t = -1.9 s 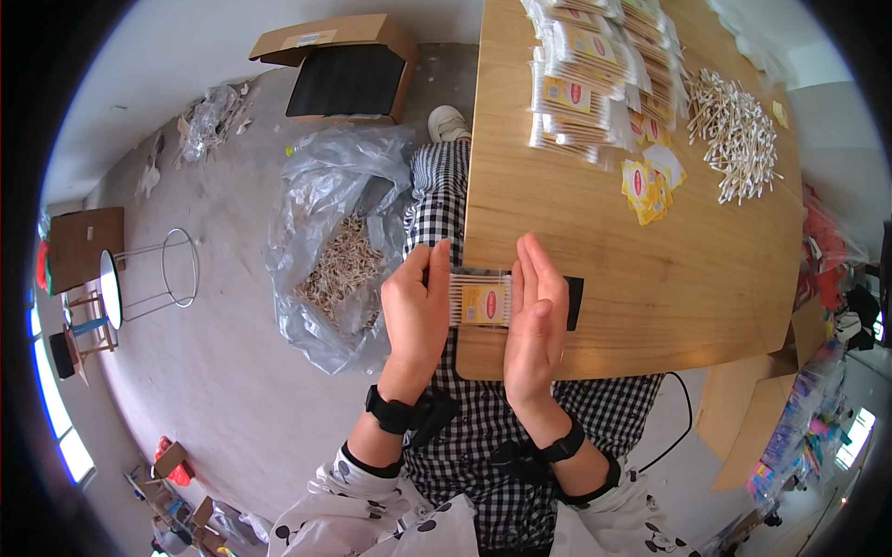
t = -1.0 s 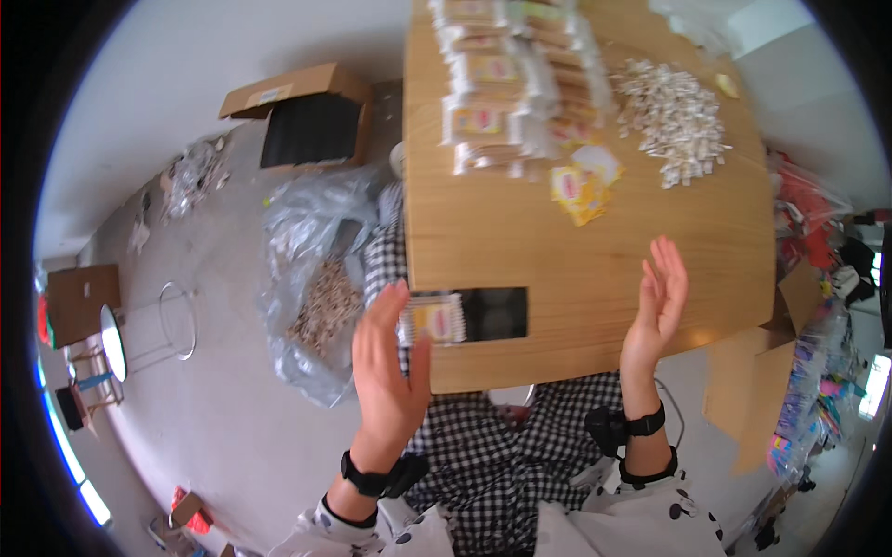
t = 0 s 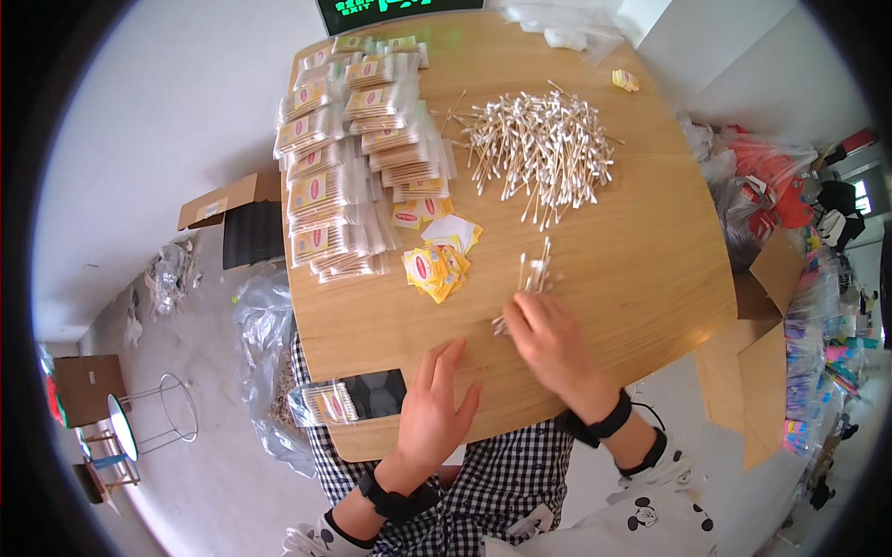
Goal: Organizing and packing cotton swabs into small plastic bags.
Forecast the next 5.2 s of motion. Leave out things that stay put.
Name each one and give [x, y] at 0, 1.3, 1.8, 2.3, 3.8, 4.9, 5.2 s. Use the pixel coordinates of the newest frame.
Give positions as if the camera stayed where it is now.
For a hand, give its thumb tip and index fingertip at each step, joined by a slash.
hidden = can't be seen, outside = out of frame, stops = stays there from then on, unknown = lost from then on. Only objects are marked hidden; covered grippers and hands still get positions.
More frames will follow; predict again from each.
small bunch of cotton swabs: [527, 290] [482, 354] [472, 352] [466, 317] [462, 334] [458, 359] [474, 355]
left hand: [475, 388]/[460, 341] [459, 369]/[467, 353] [464, 396]/[458, 345] [516, 358]/[475, 289] [517, 371]/[469, 297] [513, 452]/[478, 389] [517, 447]/[486, 385]
right hand: [517, 325]/[511, 309] [579, 322]/[581, 317] [501, 341]/[496, 329] [556, 331]/[554, 322] [552, 335]/[550, 329] [499, 361]/[491, 351] [523, 356]/[518, 351]

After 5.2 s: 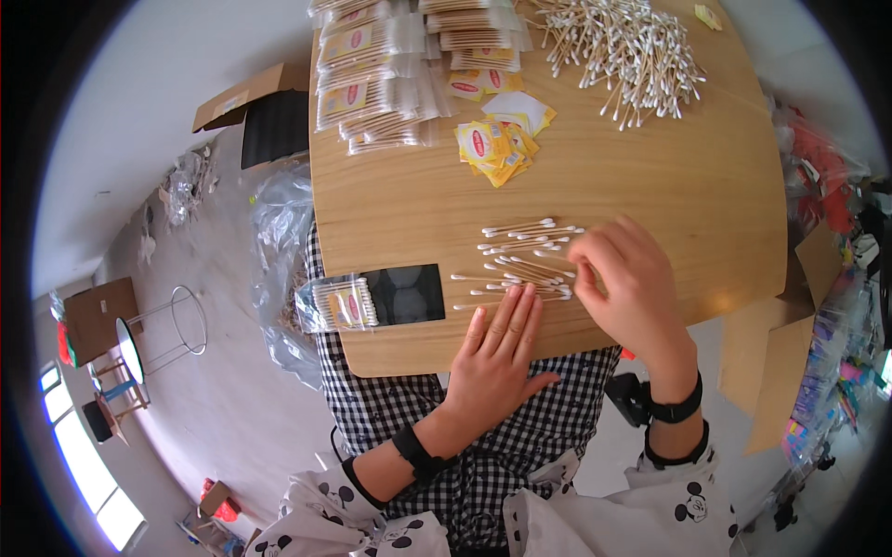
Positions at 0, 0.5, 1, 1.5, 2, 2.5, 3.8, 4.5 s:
left hand: [555, 377]/[534, 299] [450, 312]/[402, 248] [480, 301]/[441, 227] [554, 327]/[522, 248] [568, 327]/[535, 238] [484, 208]/[461, 145] [567, 369]/[532, 283] [508, 331]/[452, 249]
right hand: [587, 270]/[585, 261] [556, 296]/[549, 286] [616, 293]/[604, 235] [609, 283]/[620, 241] [618, 277]/[626, 239] [592, 193]/[576, 161] [651, 300]/[631, 242] [665, 312]/[631, 248]

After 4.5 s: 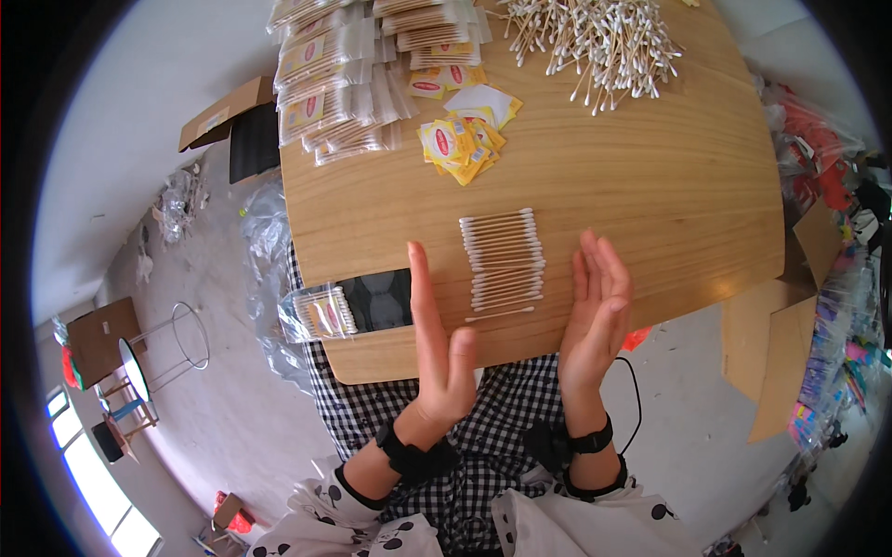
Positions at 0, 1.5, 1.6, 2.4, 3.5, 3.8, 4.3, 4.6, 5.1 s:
small bunch of cotton swabs: [503, 262] [501, 245] [502, 245] [505, 243] [502, 265] stops
left hand: [483, 334]/[423, 252] [536, 314]/[474, 232] [534, 321]/[475, 239] [545, 355]/[518, 280] [436, 217]/[414, 162] [451, 255]/[422, 189] [474, 322]/[415, 238] [543, 362]/[507, 285] [539, 428]/[546, 369]
right hand: [654, 304]/[614, 238] [558, 263]/[571, 234] [557, 262]/[566, 235] [574, 277]/[569, 270] [626, 205]/[564, 149] [632, 251]/[565, 183] [636, 281]/[624, 232] [576, 285]/[581, 272] [580, 283]/[585, 272]

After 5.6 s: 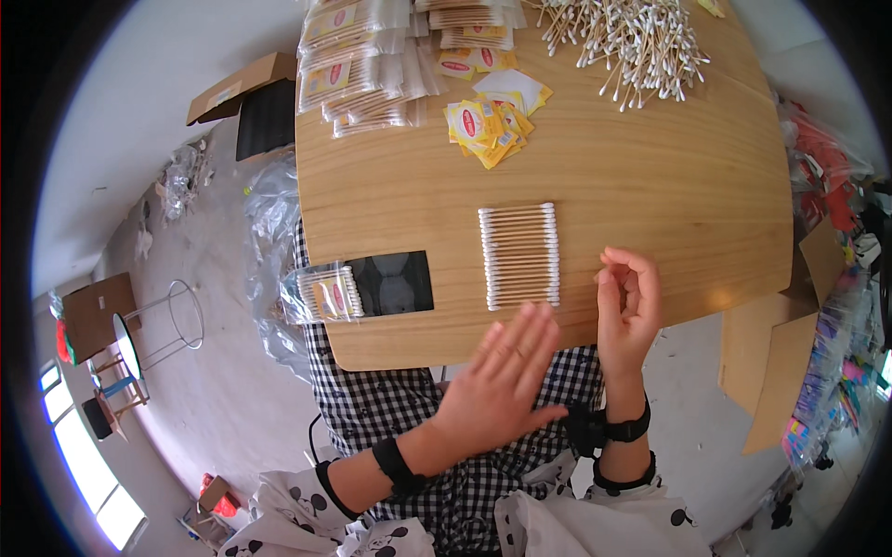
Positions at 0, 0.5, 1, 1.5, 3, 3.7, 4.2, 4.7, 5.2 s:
left hand: [562, 413]/[554, 329] [561, 348]/[529, 243] [562, 339]/[532, 242] [569, 335]/[538, 242] unknown
right hand: [605, 273]/[606, 258] [586, 292]/[573, 303] [578, 294]/[571, 301] [557, 308]/[572, 304] [587, 282]/[569, 290] [581, 284]/[572, 289] [567, 298]/[573, 300] [674, 378]/[676, 370] [555, 292]/[564, 295]

